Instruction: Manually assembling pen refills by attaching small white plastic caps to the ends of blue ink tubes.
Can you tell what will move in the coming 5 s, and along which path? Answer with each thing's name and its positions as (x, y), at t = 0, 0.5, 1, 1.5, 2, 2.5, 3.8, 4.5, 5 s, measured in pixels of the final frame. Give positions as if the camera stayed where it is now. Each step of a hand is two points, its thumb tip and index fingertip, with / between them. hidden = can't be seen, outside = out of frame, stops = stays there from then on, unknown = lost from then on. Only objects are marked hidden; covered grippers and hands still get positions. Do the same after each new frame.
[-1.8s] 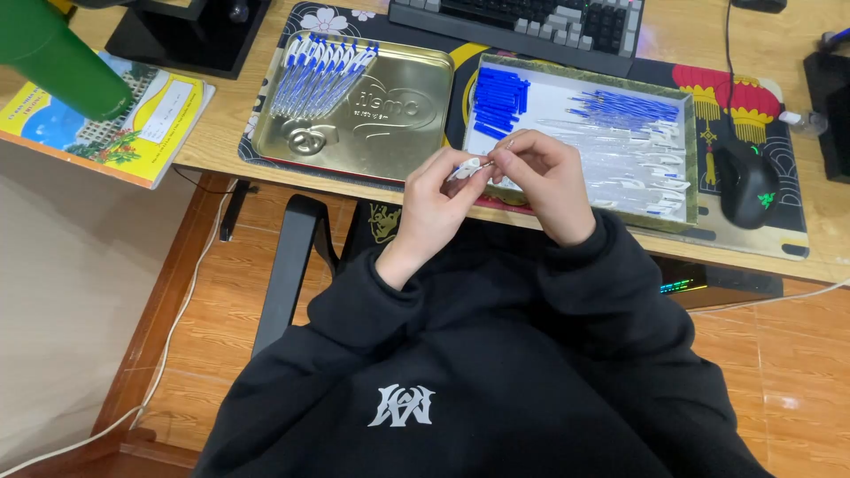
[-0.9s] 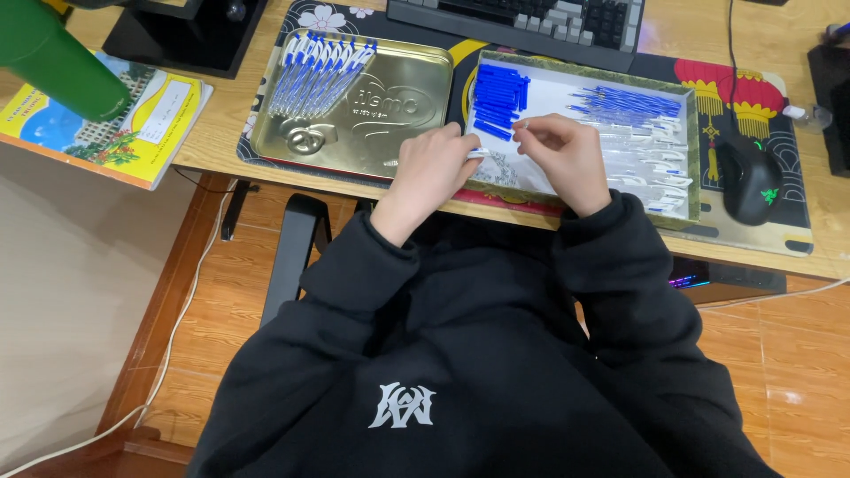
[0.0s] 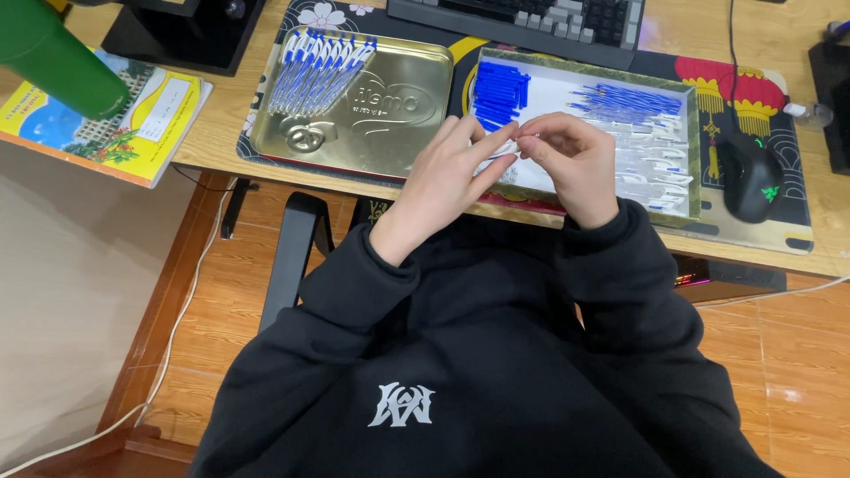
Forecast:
clear pen barrel with white clip: (497, 153) (489, 154) (483, 142) (463, 138) (464, 138) (487, 154) (462, 148) (458, 147) (455, 148)
thin blue ink refill: hidden hidden hidden (614, 98) (644, 57) (595, 96) (461, 149) (456, 148) (452, 152)
blue plastic pen plunger: hidden hidden hidden hidden hidden hidden (490, 121) (508, 118) (491, 154)
left hand: (511, 159)/(520, 123) (508, 154)/(514, 123) (493, 152)/(497, 122) (472, 146)/(474, 132) (471, 145)/(478, 119) (498, 159)/(507, 138) (474, 150)/(479, 132) (470, 148)/(473, 128) (470, 143)/(469, 122)
right hand: (518, 135)/(523, 131) (519, 133)/(512, 128) (627, 48)/(613, 49) (615, 103)/(629, 96) (639, 58)/(637, 59) (567, 115)/(563, 132) (505, 118)/(510, 126) (511, 126)/(504, 111) (496, 164)/(481, 153)

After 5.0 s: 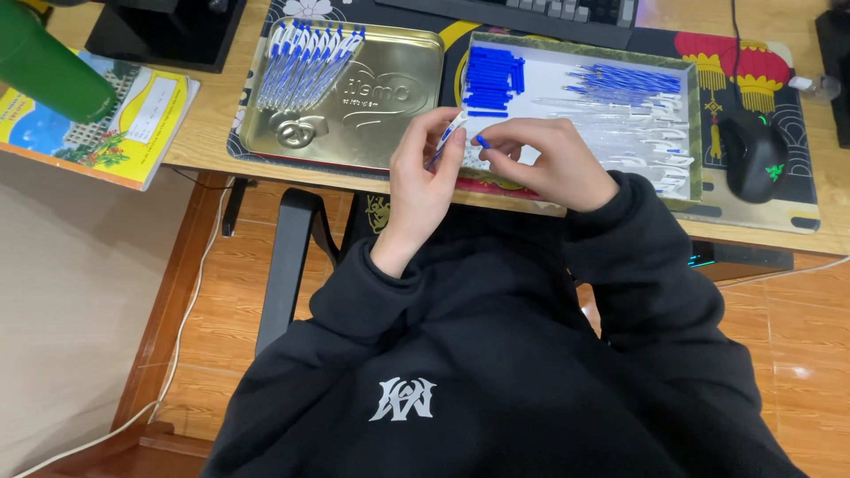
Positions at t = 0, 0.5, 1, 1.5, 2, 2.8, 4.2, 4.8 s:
clear pen barrel with white clip: (445, 138) (455, 141) (468, 148) (468, 146) (475, 149) (470, 136) (487, 150) (460, 158)
thin blue ink refill: (442, 142) (453, 144) (464, 151) (463, 149) (472, 151) (466, 138) (484, 151) (463, 171)
blue plastic pen plunger: (483, 142) (509, 115) (513, 112) (508, 118) (510, 132) (491, 119) (513, 135) (451, 100)
black computer mouse: (753, 155) (753, 155) (753, 155) (753, 155) (753, 155) (753, 155) (748, 154) (779, 139)
left hand: (460, 132)/(459, 111) (469, 141)/(470, 122) (486, 149)/(488, 128) (485, 150)/(485, 126) (487, 154)/(491, 133) (468, 145)/(477, 123) (481, 158)/(485, 145) (463, 153)/(440, 92)
right hand: (489, 153)/(473, 141) (508, 120)/(507, 105) (513, 114)/(511, 105) (502, 123)/(498, 119) (564, 109)/(583, 31) (553, 121)/(559, 59) (786, 135)/(820, 120) (760, 155)/(797, 123)

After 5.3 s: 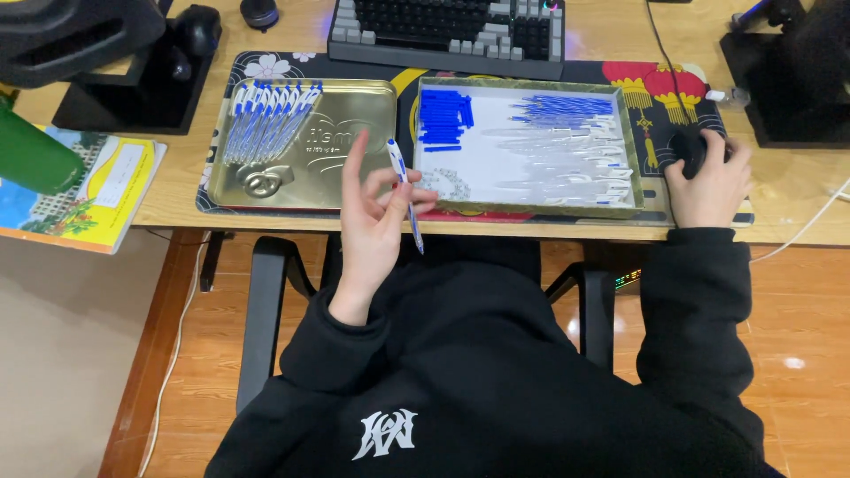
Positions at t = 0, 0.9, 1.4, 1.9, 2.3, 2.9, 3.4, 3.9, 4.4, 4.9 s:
clear pen barrel with white clip: (406, 197) (329, 138) (300, 121) (302, 115) (290, 132) stops
thin blue ink refill: (410, 210) (328, 138) (315, 136) (302, 134) (291, 132) (291, 132) (291, 132) hidden hidden hidden
blue plastic pen plunger: (392, 145) (343, 121) (311, 98) (309, 92) (309, 92) (309, 92) (309, 92) hidden hidden hidden
black computer mouse: (689, 150) (680, 151) (676, 151) (659, 141) (658, 154) stops
clear pen barrel with white clip: hidden hidden hidden hidden hidden hidden (545, 144) (411, 188) (386, 188) (409, 206)
left hand: (408, 184)/(365, 134) (342, 149)/(333, 135) (366, 144)/(324, 117) (363, 144)/(324, 116) (391, 166)/(373, 133) (414, 179)/(414, 156) (411, 178)/(407, 154) (408, 177)/(425, 174) (384, 179)/(382, 155) (413, 199)/(420, 180)
right hand: (682, 164)/(703, 135) (679, 165)/(698, 135) (672, 163)/(701, 129) (655, 154)/(673, 121) (689, 123)/(726, 91) (542, 161)/(538, 149) (543, 147)/(545, 142) (448, 222)/(429, 207) (469, 182)/(469, 180) (441, 175)/(447, 173)

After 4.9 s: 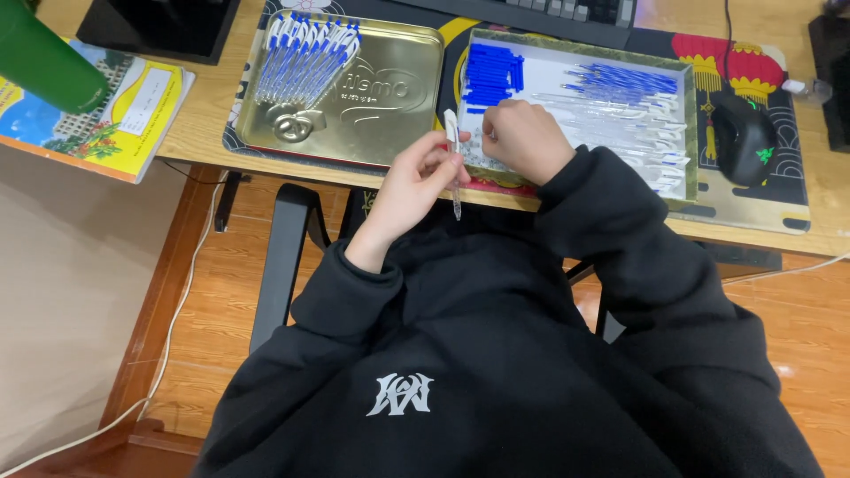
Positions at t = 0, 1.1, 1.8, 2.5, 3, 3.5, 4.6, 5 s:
clear pen barrel with white clip: (454, 165) (464, 132) (460, 130) (475, 135) (457, 128) (410, 112) (432, 129) (434, 133)
small metal spring: (486, 141) (476, 130) (509, 112) (497, 138) hidden hidden hidden hidden
left hand: (459, 158)/(469, 138) (492, 153)/(467, 143) (474, 140)/(457, 136) (482, 143)/(490, 122) (473, 137)/(472, 115) (419, 95)/(408, 78) (443, 113)/(437, 98) (446, 120)/(443, 105)
right hand: (484, 137)/(490, 135) (474, 127)/(483, 121) (517, 106)/(505, 102) (506, 136)/(504, 118) (529, 96)/(525, 77) (490, 115)/(488, 110) (624, 80)/(636, 70) (622, 81)/(639, 73)

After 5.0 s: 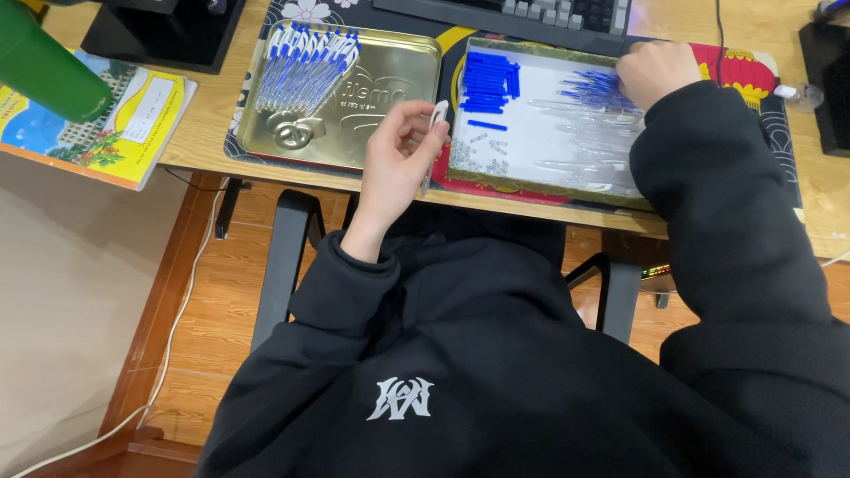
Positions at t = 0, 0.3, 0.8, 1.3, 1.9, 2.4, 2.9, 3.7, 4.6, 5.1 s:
clear pen barrel with white clip: (432, 141) (432, 143) (436, 140) (461, 162) (464, 165) (456, 159) (460, 158) (463, 164) (480, 152) (498, 167)
thin blue ink refill: (611, 82) (614, 84) (644, 43) (550, 111) (510, 132) (452, 162) (456, 162) (458, 167) (475, 156) (495, 168)
blue plastic pen plunger: (487, 125) (487, 125) (487, 125) (487, 125) (487, 125) (486, 124) (499, 139) (499, 148) (488, 138) (517, 163)
left hand: (444, 128)/(440, 113) (443, 129)/(440, 115) (453, 134)/(458, 137) (478, 158)/(492, 148) (487, 167)/(490, 151) (478, 159)/(480, 146) (482, 155)/(481, 140) (486, 160)/(480, 154) (478, 163)/(481, 136) (497, 175)/(500, 154)
right hand: (617, 87)/(633, 80) (618, 89)/(634, 75) (638, 59)/(626, 56) (554, 103)/(545, 129) (517, 123)/(510, 121) (498, 123)/(503, 125) (519, 130)/(512, 124) (508, 140)/(500, 134) (494, 165)/(492, 128) (567, 153)/(603, 86)

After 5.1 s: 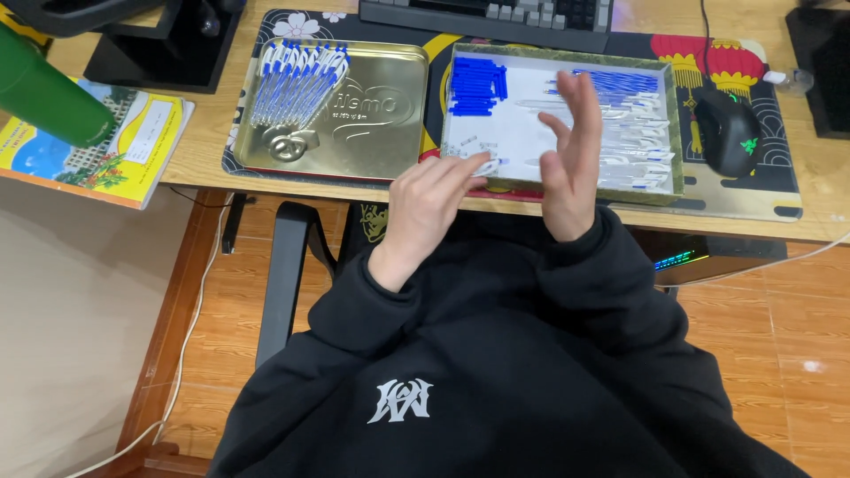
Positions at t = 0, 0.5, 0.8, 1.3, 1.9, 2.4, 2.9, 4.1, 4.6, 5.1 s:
clear pen barrel with white clip: (483, 167) (492, 177) (503, 179) (480, 173) (500, 177) (341, 91) (337, 80) (350, 71) (339, 78) (339, 78)
thin blue ink refill: (481, 169) (491, 178) (501, 181) (483, 172) (500, 176) (351, 90) hidden hidden hidden (319, 98)
blue plastic pen plunger: (501, 162) (512, 172) (525, 174) (509, 166) (524, 169) (349, 59) (351, 53) stops
left hand: (483, 175)/(484, 154) (498, 190)/(492, 165) (503, 190)/(500, 164) (487, 179)/(486, 151) (501, 187)/(503, 155) (387, 120)/(372, 97) (382, 108)/(350, 75) (383, 98)/(359, 70) (391, 103)/(380, 77) (602, 451)/(689, 438)
right hand: (545, 150)/(577, 82) (552, 169)/(584, 77) (521, 188)/(542, 94) (541, 165)/(560, 87) (540, 166)/(561, 86) (540, 143)/(555, 90) (516, 148)/(522, 103) (819, 260)/(791, 247) (600, 163)/(604, 159) (605, 172)/(605, 149)

